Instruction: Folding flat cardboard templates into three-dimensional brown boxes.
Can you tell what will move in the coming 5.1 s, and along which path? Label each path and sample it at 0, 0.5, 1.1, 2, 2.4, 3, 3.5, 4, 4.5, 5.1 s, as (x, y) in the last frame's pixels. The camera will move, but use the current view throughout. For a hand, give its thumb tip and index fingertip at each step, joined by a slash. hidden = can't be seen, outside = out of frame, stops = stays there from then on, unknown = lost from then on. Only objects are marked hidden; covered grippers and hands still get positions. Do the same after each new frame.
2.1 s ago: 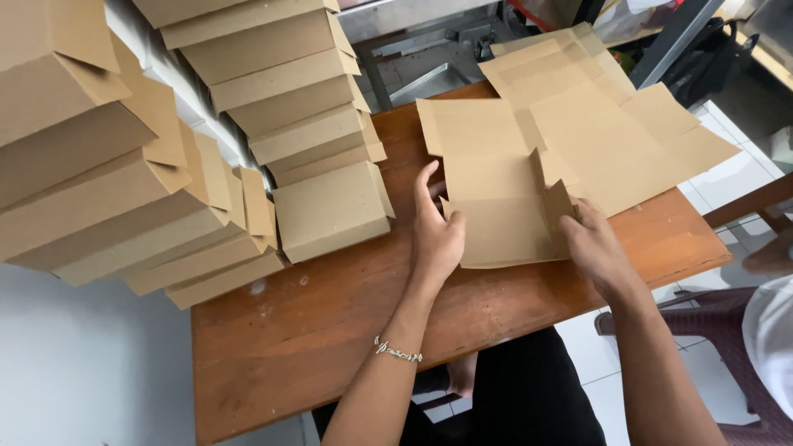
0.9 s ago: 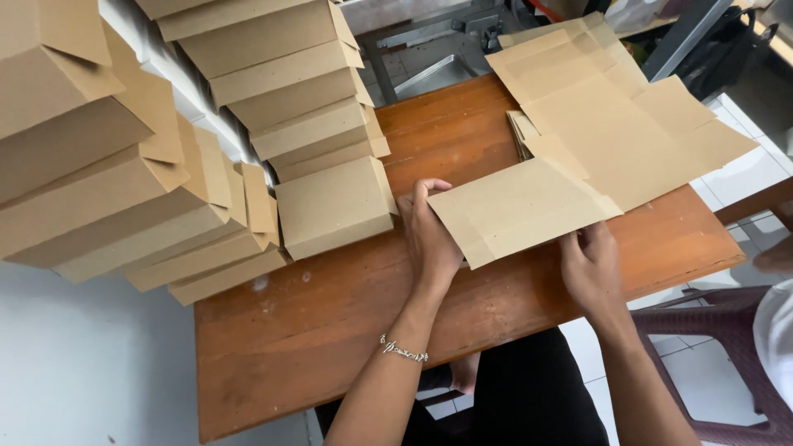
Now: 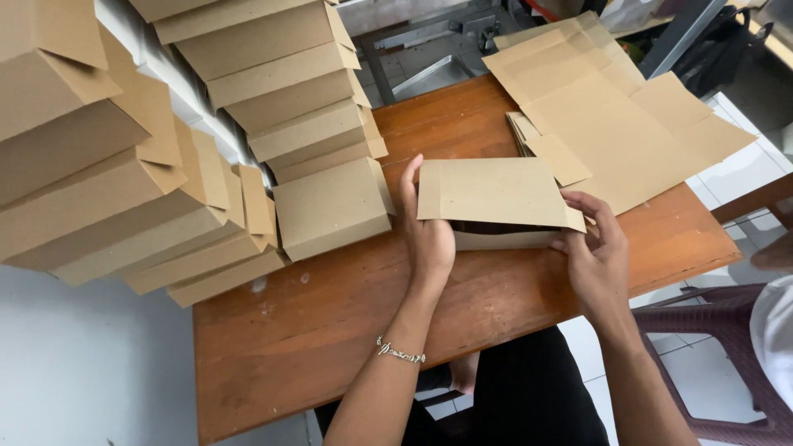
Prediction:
brown cardboard box: (496, 201) (504, 202) (503, 205) (497, 210) (497, 212) (499, 206) (499, 205) (497, 205) (485, 204) (480, 180)
left hand: (424, 177)/(416, 151) (412, 188)/(437, 157) (456, 193)/(443, 159) (459, 211)/(470, 181) (466, 215)/(498, 201) (550, 249)/(524, 216) (538, 241)/(535, 206) (531, 241)/(541, 209) (521, 237)/(531, 211) (469, 207)/(486, 193)
right hand: (571, 233)/(565, 192) (574, 234)/(568, 201) (565, 231)/(559, 218) (563, 243)/(585, 202) (584, 246)/(567, 215) (592, 236)/(575, 215) (566, 238)/(573, 220) (556, 236)/(566, 222) (545, 238)/(548, 229) (532, 198)/(535, 186)

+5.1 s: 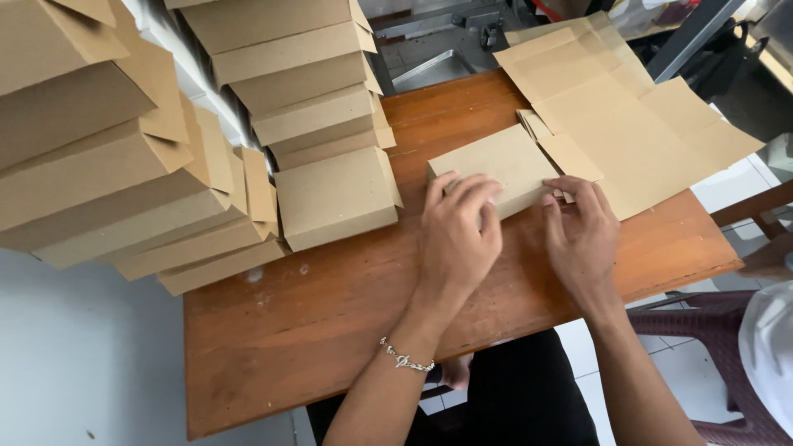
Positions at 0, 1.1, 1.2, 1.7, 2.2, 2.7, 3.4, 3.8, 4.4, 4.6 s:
brown cardboard box: (493, 176) (485, 174) (484, 175) (477, 174) (474, 174) (475, 176) (477, 179) (488, 165) (495, 160) (502, 164)
left hand: (482, 203)/(500, 190) (463, 222)/(491, 191) (455, 217)/(488, 193) (437, 224)/(479, 202) (451, 231)/(476, 203) (458, 230)/(483, 200) (444, 218)/(483, 192) (463, 187)/(433, 139) (455, 182)/(454, 152) (454, 183)/(440, 148)
right hand: (545, 197)/(549, 185) (454, 239)/(495, 170) (458, 242)/(494, 169) (468, 245)/(489, 165) (454, 243)/(486, 166) (471, 235)/(503, 175) (517, 200)/(527, 171) (537, 198)/(541, 175) (547, 190)/(558, 169) (545, 193)/(553, 174)

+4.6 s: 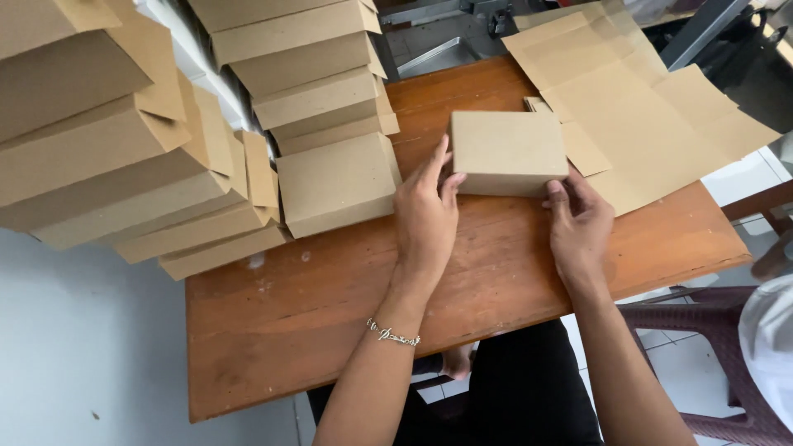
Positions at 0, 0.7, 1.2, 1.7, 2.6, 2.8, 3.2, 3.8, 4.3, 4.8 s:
brown cardboard box: (508, 151) (508, 153) (508, 148) (505, 154) (517, 143) (512, 147) (518, 147) (533, 164) (511, 181) (538, 167)
left hand: (458, 170)/(445, 134) (465, 181)/(457, 174) (463, 175)/(455, 179) (465, 176)/(457, 186) (501, 181)/(466, 115) (493, 177)/(450, 114) (478, 165)/(440, 108) (463, 143)/(462, 103) (438, 135)/(454, 131) (478, 146)/(458, 114)
right hand: (552, 182)/(561, 163) (554, 180)/(554, 174) (559, 178)/(554, 180) (558, 178)/(549, 194) (582, 174)/(571, 214) (579, 177)/(562, 201) (593, 179)/(592, 152) (593, 201)/(609, 143) (507, 217)/(586, 153) (540, 194)/(616, 158)

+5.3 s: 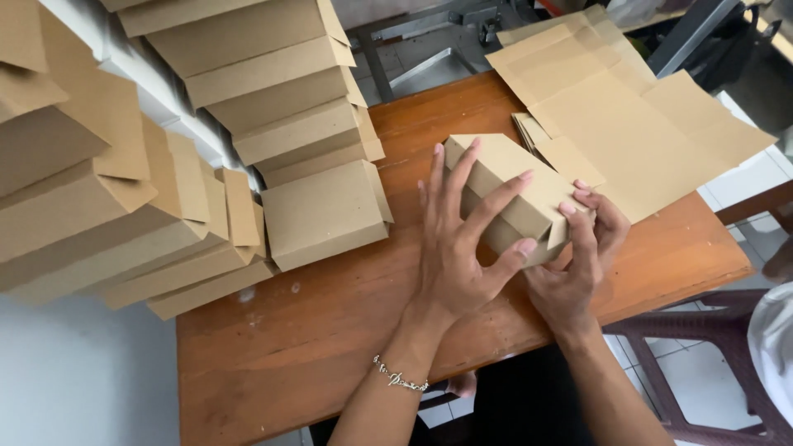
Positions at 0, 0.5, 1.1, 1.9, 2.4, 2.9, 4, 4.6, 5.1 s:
brown cardboard box: (511, 198) (501, 208) (497, 207) (489, 210) (506, 207) (540, 213) (534, 246) (534, 248) (533, 252)
left hand: (533, 242)/(527, 176) (533, 250)/(502, 173) (505, 240)/(497, 183) (508, 227)/(489, 175) (509, 251)/(499, 184) (481, 232)/(461, 166) (455, 214)/(473, 189) (438, 208)/(472, 160) (453, 213)/(481, 170)
right hand: (525, 229)/(565, 204) (523, 239)/(558, 211) (515, 235)/(554, 211) (505, 239)/(555, 184) (566, 231)/(571, 182) (611, 215)/(599, 199) (652, 271)/(582, 212) (625, 255)/(585, 223) (604, 267)/(582, 234)

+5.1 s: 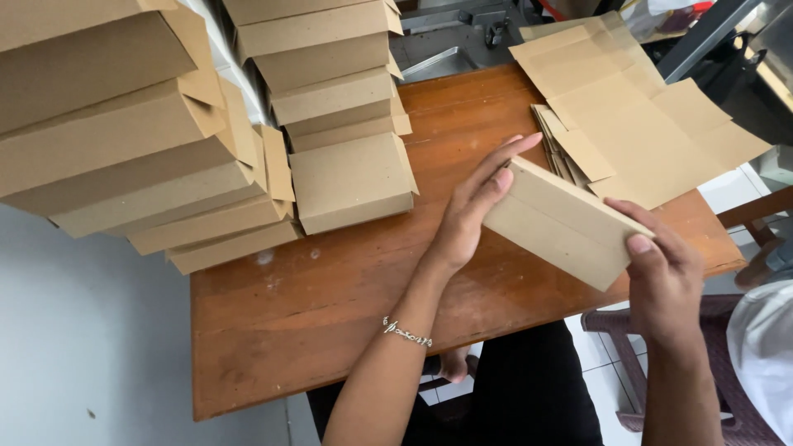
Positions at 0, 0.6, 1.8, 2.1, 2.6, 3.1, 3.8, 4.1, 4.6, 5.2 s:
brown cardboard box: (566, 223) (442, 154) (349, 149) (348, 144) stops
flat brown cardboard template: (627, 118) (627, 118) (627, 118) (627, 118) (627, 118) (635, 119) (578, 163) (575, 157) (560, 162) (552, 148)
left hand: (509, 172)/(534, 136) (513, 196)/(527, 178) (509, 202)/(505, 214) (511, 196)/(507, 207) (519, 202)/(519, 210) (525, 212)/(535, 211) (525, 173)/(503, 139) (508, 197)/(512, 146) (493, 186)/(508, 152) (524, 170)/(517, 139)
right hand: (636, 237)/(613, 209) (508, 189)/(494, 137) (391, 176)/(372, 133) (385, 173)/(370, 123) (429, 222)/(444, 119) (618, 218)/(612, 190) (596, 221)/(565, 197) (682, 235)/(707, 219) (635, 255)/(634, 228) (579, 229)/(589, 204)

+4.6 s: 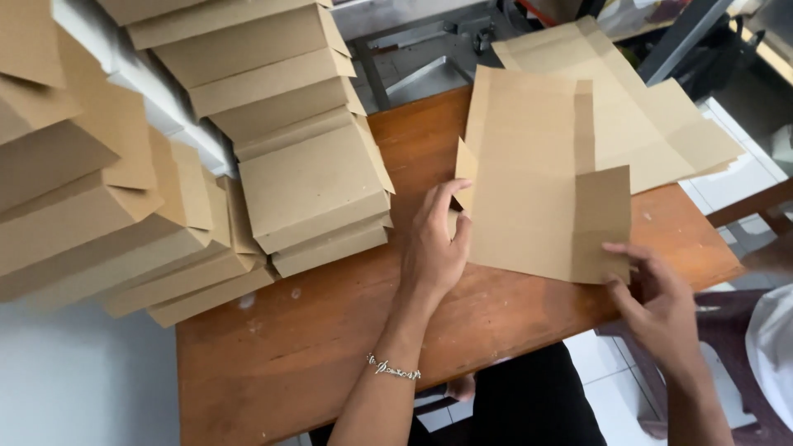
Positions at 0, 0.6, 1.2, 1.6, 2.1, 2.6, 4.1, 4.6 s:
flat brown cardboard template: (535, 180) (528, 164) (526, 158) (524, 157) (547, 162) stops
left hand: (457, 218)/(469, 183) (480, 205)/(471, 173) (497, 223)/(508, 206) (466, 233)/(480, 184) (477, 253)/(512, 185) (509, 232)/(471, 216) (503, 234)/(526, 197) (519, 245)/(524, 229)
right hand: (614, 276)/(611, 248) (551, 254)/(559, 228) (545, 255)/(570, 212) (584, 239)/(620, 190) (650, 232)/(689, 200) (641, 242)/(657, 231) (611, 225)/(651, 187) (573, 260)/(565, 234)

